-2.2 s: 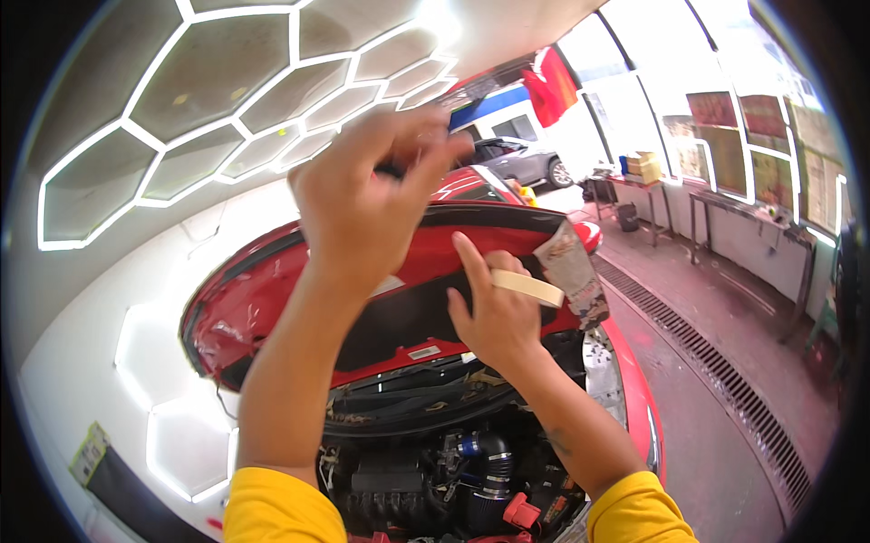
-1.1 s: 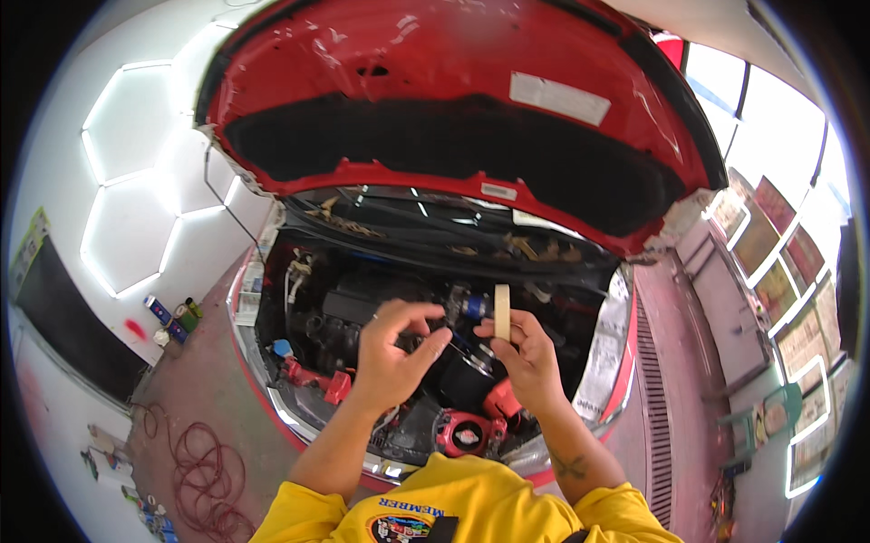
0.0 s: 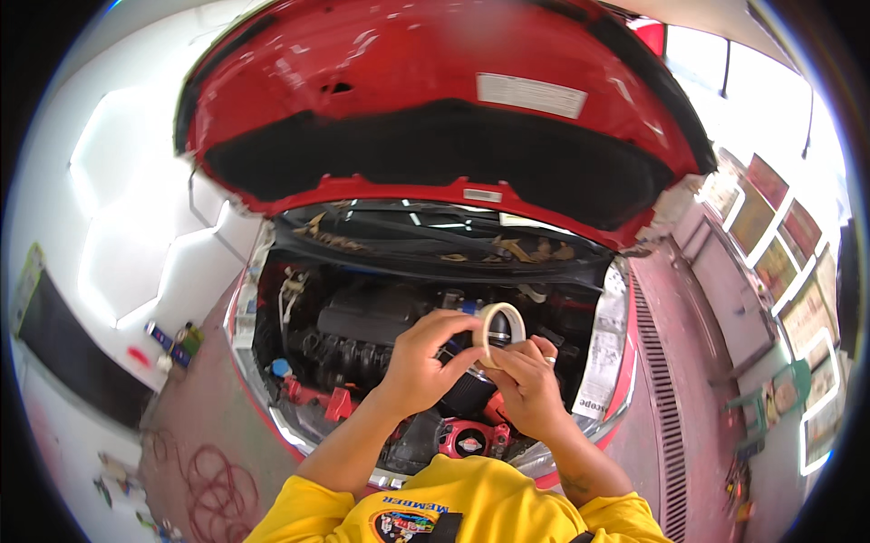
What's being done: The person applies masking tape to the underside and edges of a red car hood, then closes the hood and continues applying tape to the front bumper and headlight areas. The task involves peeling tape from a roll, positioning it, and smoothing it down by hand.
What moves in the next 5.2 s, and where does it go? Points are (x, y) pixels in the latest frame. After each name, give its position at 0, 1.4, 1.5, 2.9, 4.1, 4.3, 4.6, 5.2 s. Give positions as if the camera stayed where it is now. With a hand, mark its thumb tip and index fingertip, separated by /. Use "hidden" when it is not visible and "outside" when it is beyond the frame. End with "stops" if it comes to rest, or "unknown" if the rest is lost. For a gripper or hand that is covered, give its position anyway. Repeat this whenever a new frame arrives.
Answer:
roll of cream masking tape: (500, 334) (676, 269) (688, 274) outside outside outside outside outside
strip of masking tape: hidden (415, 290) (427, 272) outside outside stops
left hand: (483, 353)/(477, 326) (400, 283)/(388, 286) (404, 256)/(387, 254) outside outside outside outside outside
right hand: (489, 372)/(486, 353) (641, 258)/(644, 244) (663, 230)/(666, 212) (475, 1)/(507, 7) outside outside outside outside

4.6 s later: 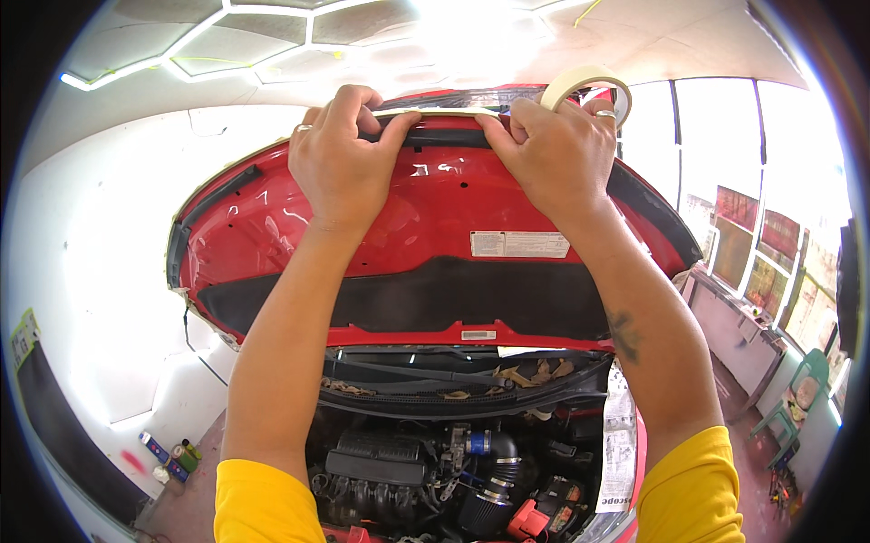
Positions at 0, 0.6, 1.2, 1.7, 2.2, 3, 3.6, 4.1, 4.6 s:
roll of cream masking tape: (587, 98) (583, 95) (579, 371) (574, 412) (560, 446) (542, 497) (577, 464) (733, 355) (663, 171)
strip of masking tape: (443, 110) (447, 113) (478, 113) (478, 113) (478, 113) (478, 113) (478, 113) (478, 113) hidden
strip of masking tape: hidden hidden hidden hidden hidden hidden (526, 471) (568, 410) (555, 135)
left hand: (405, 123)/(382, 99) (411, 116)/(402, 115) (509, 353)/(510, 326) (557, 447)/(573, 412) (545, 474)/(555, 443) (526, 501)/(532, 489) (485, 466)/(475, 464) (558, 373)/(550, 372) (525, 103)/(497, 103)
right hand: (493, 123)/(521, 130) (483, 120)/(502, 116) (566, 398)/(604, 322) (558, 446)/(593, 366) (551, 476)/(575, 401) (537, 528)/(541, 456) (575, 462)/(580, 433) (712, 347)/(711, 310) (577, 176)/(579, 172)

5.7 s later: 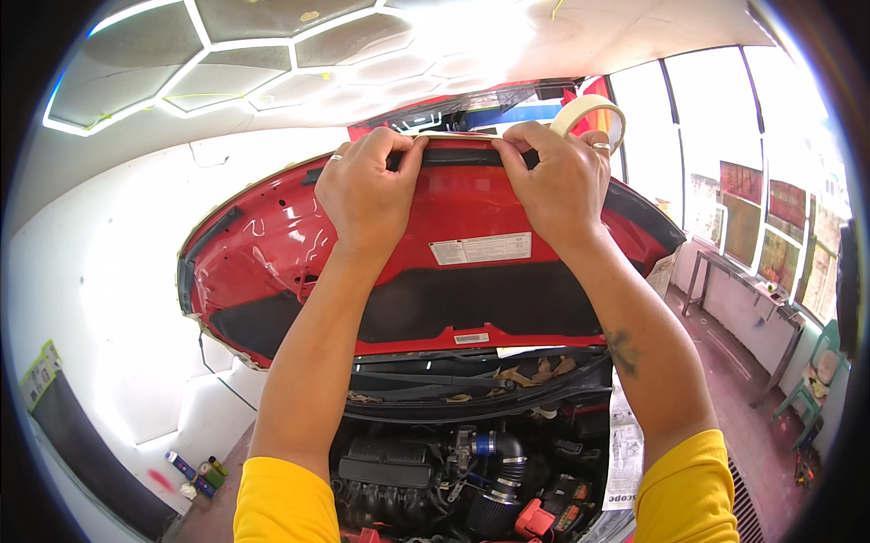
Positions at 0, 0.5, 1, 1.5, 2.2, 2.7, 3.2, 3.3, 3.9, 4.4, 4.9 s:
roll of cream masking tape: (589, 125) (591, 123) (620, 146) (619, 187) (595, 173) (584, 130) (594, 145) (596, 145) (540, 469) (539, 493) outside
strip of masking tape: (458, 134) (451, 134) (471, 136) (480, 135) (463, 136) (464, 138) (468, 138) (469, 138) hidden hidden hidden
left hand: (419, 143)/(402, 149) (397, 141)/(367, 138) (461, 139)/(455, 113) (479, 142)/(476, 107) (418, 144)/(419, 138) (423, 142)/(423, 139) (428, 143)/(419, 122) (429, 142)/(419, 116) (487, 469)/(478, 460) (519, 520)/(519, 491) outside
right hand: (502, 143)/(512, 142) (500, 144)/(513, 125) (513, 151)/(536, 134) (533, 182)/(542, 155) (529, 184)/(529, 174) (507, 148)/(505, 137) (510, 149)/(511, 136) (511, 149)/(511, 130) (536, 490)/(572, 430) (528, 522)/(548, 467) outside/(517, 524)

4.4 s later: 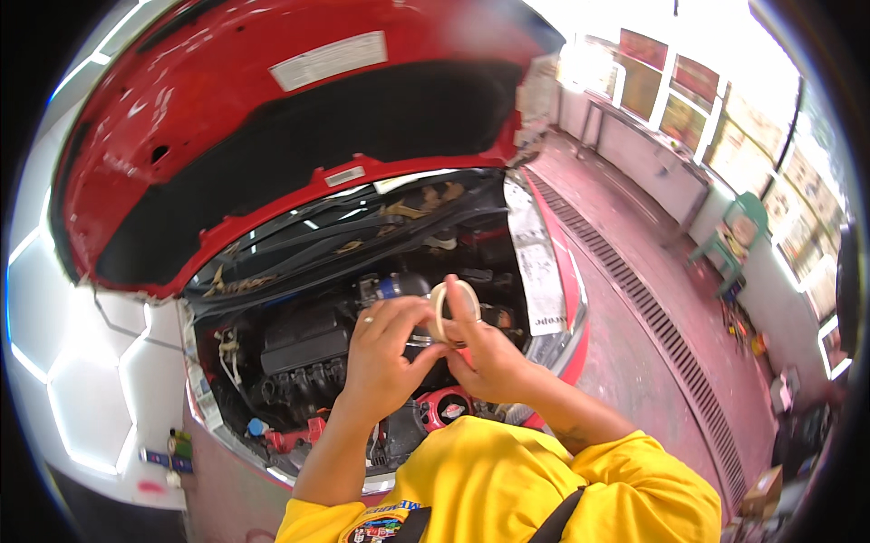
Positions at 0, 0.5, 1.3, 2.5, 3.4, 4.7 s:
roll of cream masking tape: (453, 311) (468, 386) (478, 405) (486, 385) (475, 390) (491, 394)
left hand: (442, 350)/(429, 312) (453, 412)/(445, 388) (450, 406)/(448, 402) (444, 399)/(437, 396) (436, 403)/(429, 400) (452, 398)/(446, 398)
right hand: (454, 352)/(452, 276) (457, 417)/(445, 361) (474, 439)/(452, 383) (479, 399)/(474, 365) (471, 402)/(463, 379) (492, 405)/(486, 376)

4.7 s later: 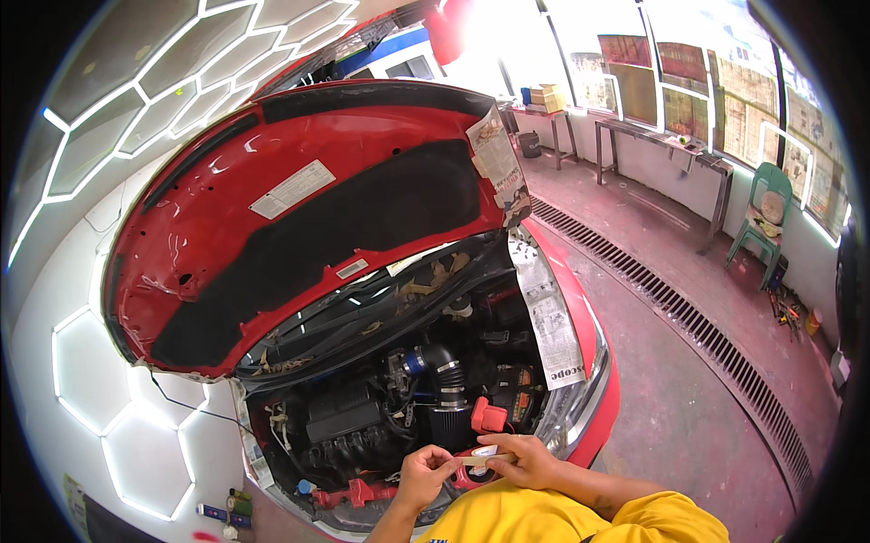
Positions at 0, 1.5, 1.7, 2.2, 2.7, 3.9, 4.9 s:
roll of cream masking tape: (485, 456) (375, 53) (378, 59) (367, 104) (365, 111) (372, 82) (366, 87)
strip of masking tape: (470, 462) (274, 100) (272, 101) (272, 119) (278, 113) (286, 103) (270, 105)
left hand: (459, 460)/(454, 460) (245, 114)/(239, 110) (241, 119)/(237, 115) (250, 130)/(244, 127) (261, 132)/(256, 129) (269, 128)/(261, 126) (253, 116)/(242, 119)
right hand: (488, 466)/(479, 441) (308, 97)/(312, 94) (308, 93)/(306, 88) (308, 118)/(302, 114) (309, 122)/(304, 118) (300, 102)/(313, 101) (287, 108)/(307, 110)

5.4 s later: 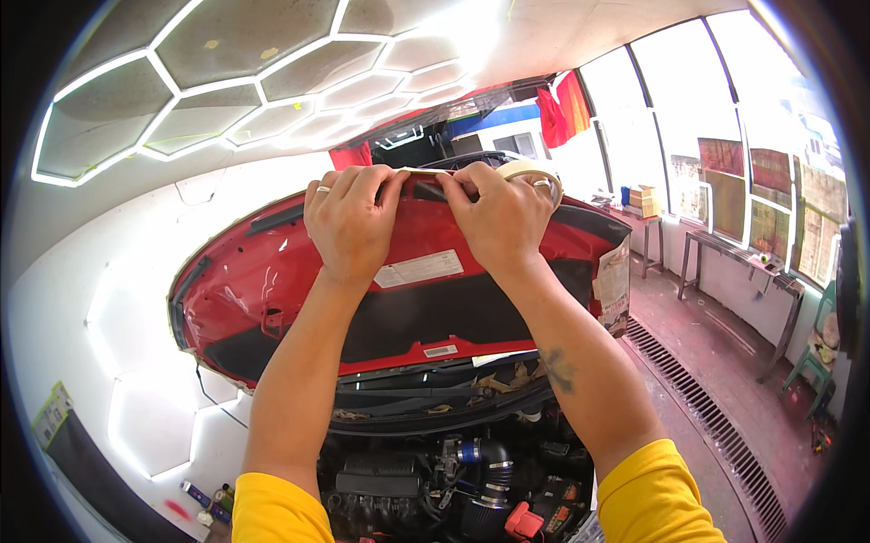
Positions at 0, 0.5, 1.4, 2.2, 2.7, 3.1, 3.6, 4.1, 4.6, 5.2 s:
roll of cream masking tape: (527, 186) (531, 182) (619, 347) (550, 469) (552, 483) (538, 527) (528, 536) (528, 518) (605, 430) (673, 349)
strip of masking tape: (424, 170) (427, 171) (421, 175) hidden hidden hidden hidden hidden hidden (442, 167)
strip of masking tape: hidden hidden hidden hidden hidden hidden hidden hidden (546, 432) (531, 369)
left hand: (401, 175)/(387, 176) (401, 173)/(393, 157) (389, 179)/(389, 165) (509, 445)/(506, 423) (532, 510)/(536, 484) outside/(515, 532) (511, 542)/(508, 534) (505, 530)/(504, 527) (506, 429)/(498, 429) (504, 374)/(493, 374)
right hand: (443, 178)/(462, 188) (448, 178)/(476, 192) (547, 349)/(561, 344) (540, 490)/(570, 434) (541, 514)/(560, 455) outside/(531, 503) outside/(519, 510) (527, 537)/(529, 501) (584, 427)/(585, 392) (690, 342)/(701, 334)

